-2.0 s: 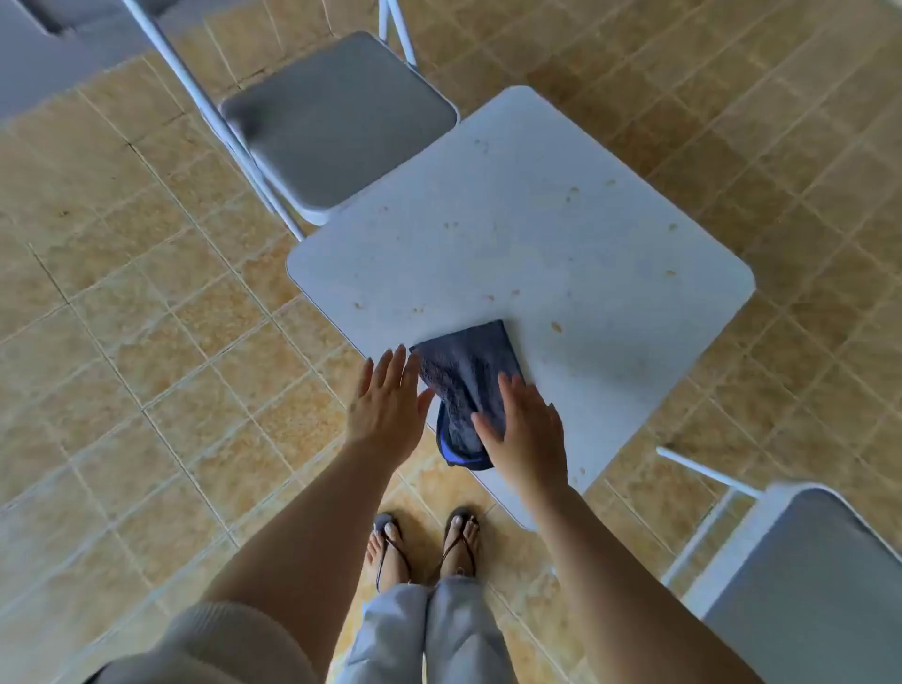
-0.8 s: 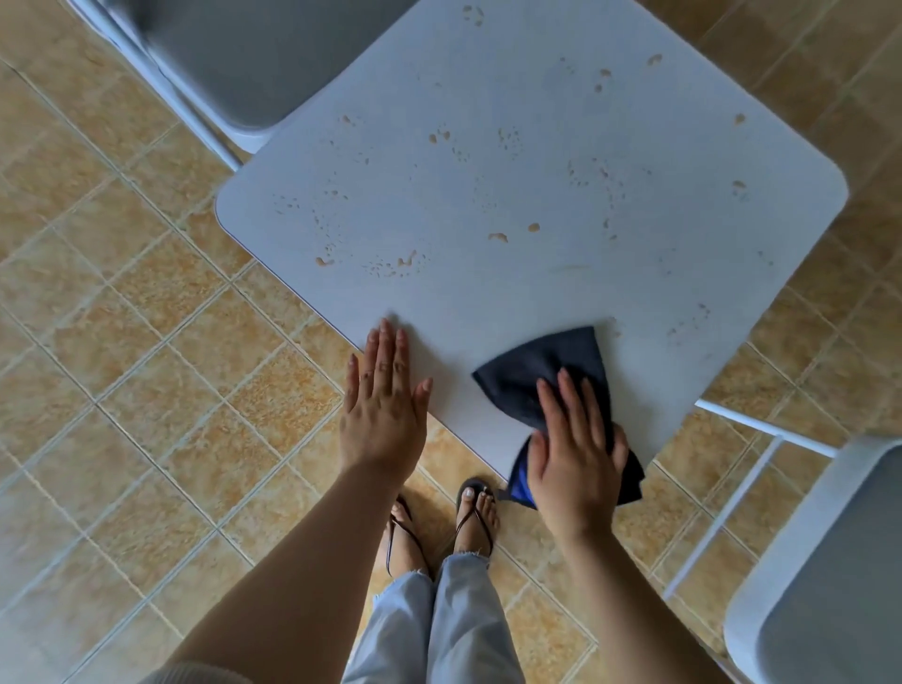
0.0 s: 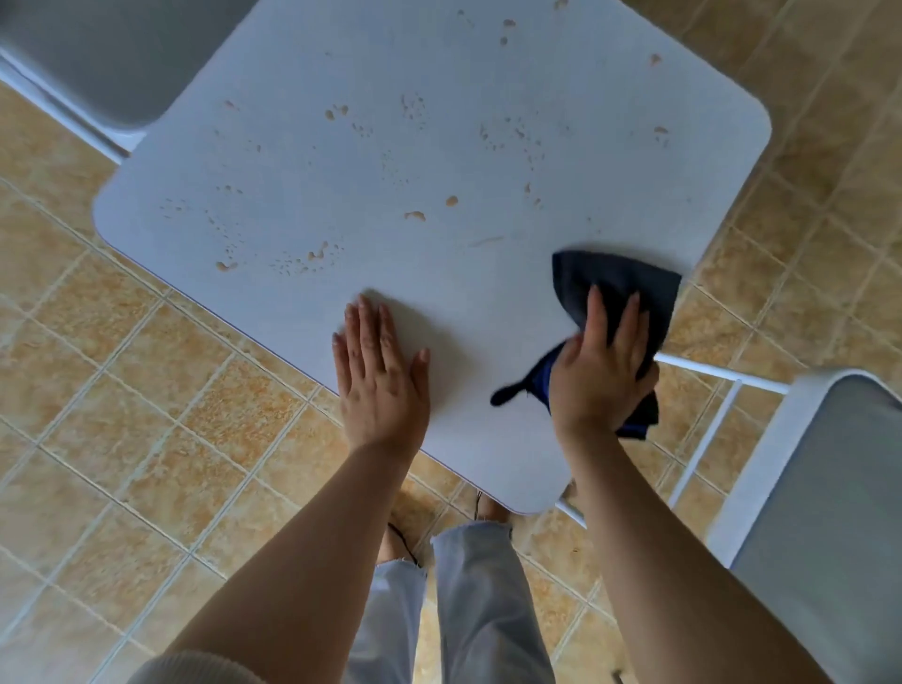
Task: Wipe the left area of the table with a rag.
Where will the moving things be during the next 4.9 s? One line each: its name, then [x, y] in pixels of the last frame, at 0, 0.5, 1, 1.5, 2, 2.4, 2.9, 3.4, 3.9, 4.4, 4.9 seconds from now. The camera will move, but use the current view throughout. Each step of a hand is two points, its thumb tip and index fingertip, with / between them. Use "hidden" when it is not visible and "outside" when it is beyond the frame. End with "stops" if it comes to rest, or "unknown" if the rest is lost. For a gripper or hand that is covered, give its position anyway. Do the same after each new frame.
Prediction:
dark gray rag with hanging loop: [610, 337] [593, 331] [542, 286] [574, 238] [685, 184] [671, 207] [608, 118] [621, 94] [531, 147] [561, 193] [504, 253]
left hand: [414, 346]/[368, 307] [424, 312]/[378, 284] [427, 311]/[378, 284] [459, 292]/[418, 256] [533, 260]/[509, 217] [528, 258]/[508, 215] [526, 257]/[507, 216] [527, 257]/[511, 214] [466, 291]/[433, 255] [404, 319]/[368, 283] [399, 321]/[365, 285]
right hand: [582, 338]/[594, 296] [582, 340]/[573, 297] [527, 306]/[510, 267] [556, 265]/[551, 221] [654, 194]/[667, 153] [649, 227]/[644, 192] [591, 150]/[587, 113] [594, 113]/[600, 72] [509, 182]/[500, 142] [543, 215]/[541, 171] [503, 275]/[488, 235]

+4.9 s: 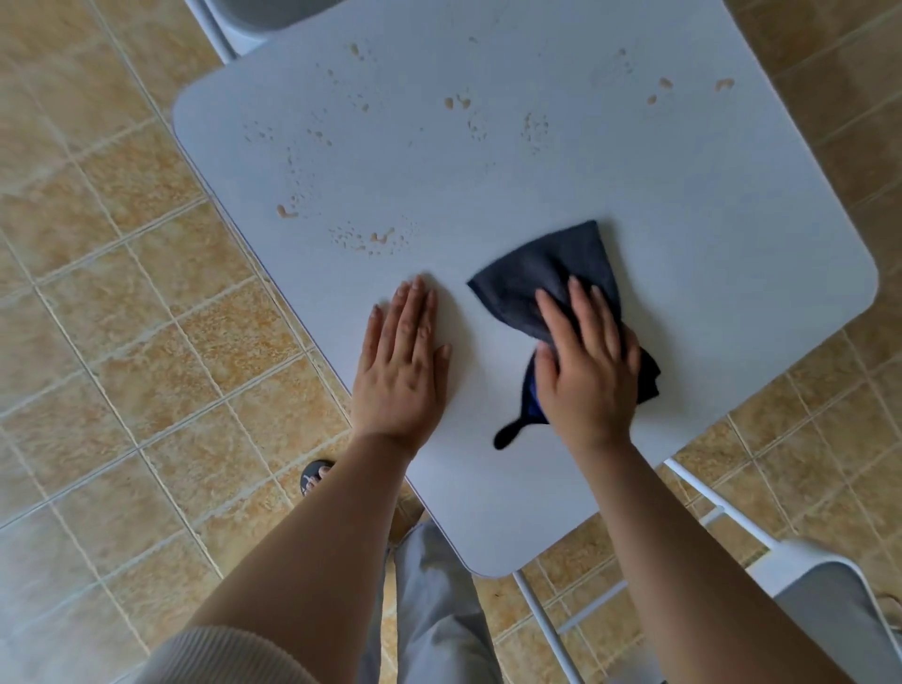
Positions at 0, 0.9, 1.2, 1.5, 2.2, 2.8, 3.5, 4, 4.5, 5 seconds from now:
dark gray rag with hanging loop: [567, 316] [521, 245] [454, 287] [499, 254] [551, 208] [494, 174] [459, 108] [379, 144] [301, 128] [405, 238]
left hand: [436, 340]/[417, 290] [349, 343]/[315, 291] [349, 342]/[312, 293] [348, 341]/[311, 295] [340, 288]/[291, 254] [339, 290]/[293, 254] [338, 291]/[294, 253] [337, 290]/[294, 254] [337, 292]/[292, 256] [351, 328]/[292, 297]
right hand: [555, 334]/[557, 289] [497, 260]/[504, 209] [450, 318]/[431, 272] [485, 276]/[479, 228] [525, 217]/[523, 169] [476, 196]/[466, 146] [449, 136]/[436, 83] [384, 166]/[350, 124] [304, 163]/[264, 123] [416, 267]/[378, 228]

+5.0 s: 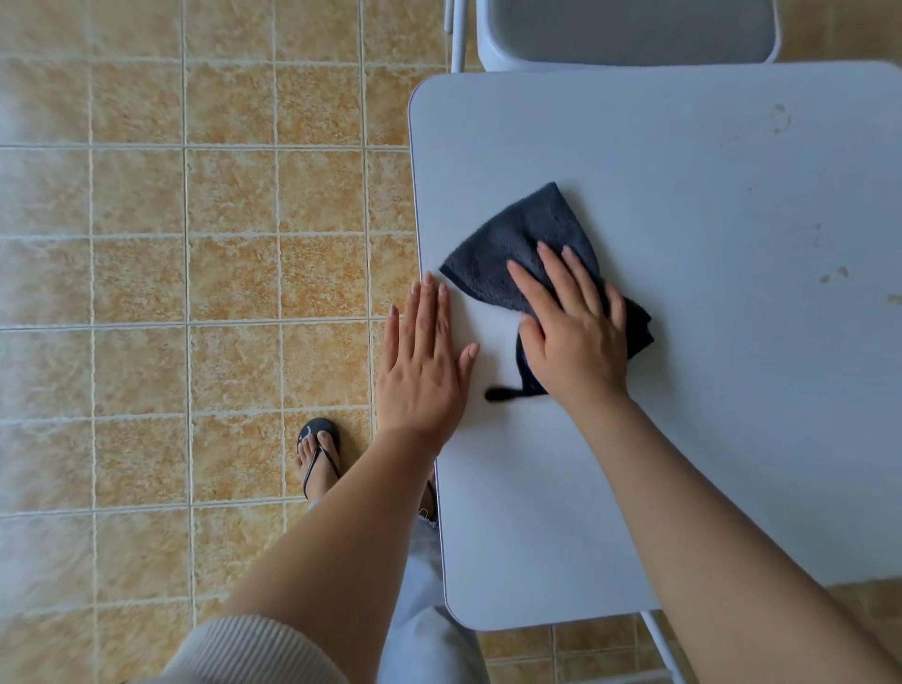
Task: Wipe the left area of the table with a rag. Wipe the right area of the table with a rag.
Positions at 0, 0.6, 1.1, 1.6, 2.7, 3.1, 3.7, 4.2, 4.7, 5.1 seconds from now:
dark gray rag with hanging loop: [550, 286] [569, 296] [622, 201] [662, 197] [572, 416] [609, 309] [766, 316] [795, 363] [761, 234] [821, 269]
left hand: [466, 338]/[429, 286] [484, 290]/[455, 236] [489, 268]/[469, 217] [486, 268]/[468, 218] [485, 299]/[484, 243] [507, 272]/[511, 220] [653, 176]/[663, 124] [670, 162]/[677, 111] [670, 159]/[677, 109] [676, 148]/[682, 103]
right hand: [544, 315]/[531, 266] [554, 324]/[557, 277] [586, 212]/[607, 165] [628, 201]/[649, 156] [544, 425]/[570, 383] [579, 304]/[615, 272] [733, 297]/[776, 286] [777, 346]/[818, 336] [729, 237]/[761, 213] [793, 253]/[840, 243]

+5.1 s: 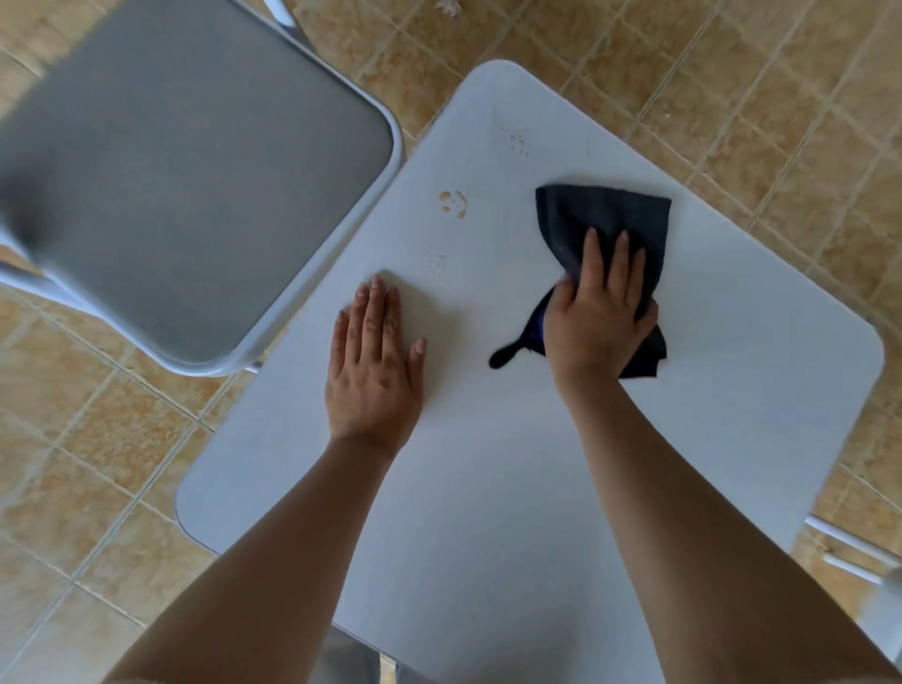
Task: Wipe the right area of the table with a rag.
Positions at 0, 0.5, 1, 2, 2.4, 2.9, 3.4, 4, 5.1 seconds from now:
dark gray rag with hanging loop: [602, 275] [510, 327] [489, 314] [638, 276] [558, 140] [501, 184] [469, 348] [453, 307] [590, 263]
left hand: [411, 335]/[375, 288] [383, 319]/[355, 266] [387, 305]/[358, 260] [429, 260]/[405, 210] [427, 261]/[403, 212] [412, 268]/[388, 221] [355, 366]/[318, 323] stops
right hand: [572, 283]/[594, 239] [503, 343]/[502, 299] [471, 337]/[476, 290] [609, 280]/[635, 244] [530, 149]/[546, 105] [476, 208]/[479, 167] [460, 371]/[447, 327] [438, 332]/[433, 287] [555, 269]/[569, 225]

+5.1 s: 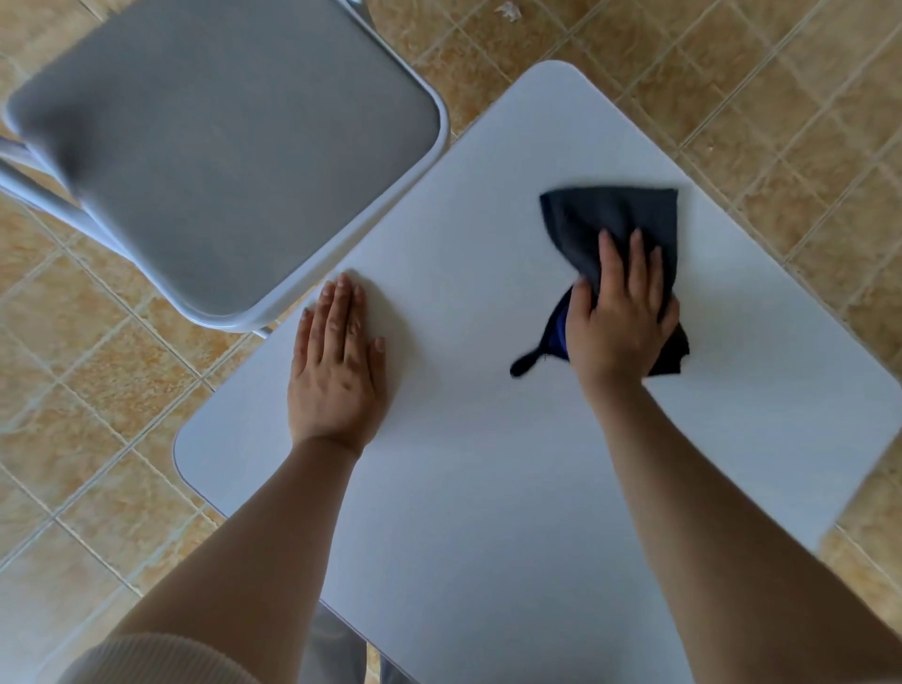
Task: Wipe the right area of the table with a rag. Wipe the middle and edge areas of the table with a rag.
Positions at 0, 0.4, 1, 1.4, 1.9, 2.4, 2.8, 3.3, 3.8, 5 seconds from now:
dark gray rag with hanging loop: [619, 274] [543, 219] [416, 346] [533, 435] [444, 468] [579, 530] [687, 623] [667, 500] [789, 420] [684, 308]
left hand: [367, 336]/[342, 286] [368, 338]/[342, 287] [308, 416]/[272, 368] [314, 433]/[280, 384] [319, 435]/[279, 386] [469, 501]/[452, 438] [538, 485]/[520, 424] [600, 426]/[580, 367] [621, 374]/[609, 320] [599, 361]/[581, 308]
right hand: [582, 275]/[603, 233] [510, 233]/[524, 189] [390, 377]/[395, 331] [513, 442]/[528, 398] [424, 489]/[430, 442] [549, 540]/[576, 500] [666, 610]/[697, 573] [641, 512]/[660, 470] [753, 411]/[777, 379] [652, 327]/[657, 286]

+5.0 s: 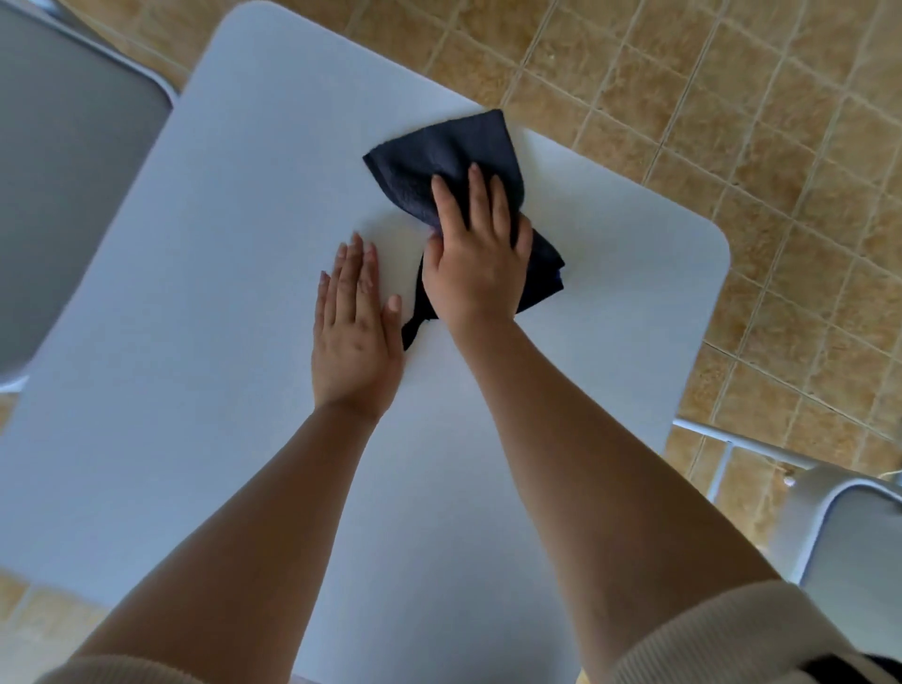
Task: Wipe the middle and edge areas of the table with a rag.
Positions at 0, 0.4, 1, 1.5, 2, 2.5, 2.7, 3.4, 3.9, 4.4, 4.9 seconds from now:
dark gray rag with hanging loop: [464, 213] [492, 303] [382, 270] [372, 170] [278, 305] [348, 297] [241, 284] [193, 251] [160, 442] [264, 388] [276, 377]
left hand: [372, 294]/[342, 247] [260, 320]/[218, 279] [257, 321]/[217, 278] [258, 323]/[212, 281] [151, 444]/[104, 411] [137, 465]/[85, 434] [136, 466]/[83, 435] [133, 466]/[83, 436] [80, 564]/[23, 546] [121, 563]/[49, 548] [128, 561]/[55, 545]
right hand: [435, 243]/[434, 200] [478, 311]/[478, 265] [383, 292]/[366, 252] [348, 195]/[344, 148] [258, 344]/[244, 299] [326, 317]/[322, 265] [226, 313]/[211, 264] [175, 288]/[156, 240] [157, 474]/[121, 436] [237, 417]/[220, 369] [270, 400]/[245, 352]

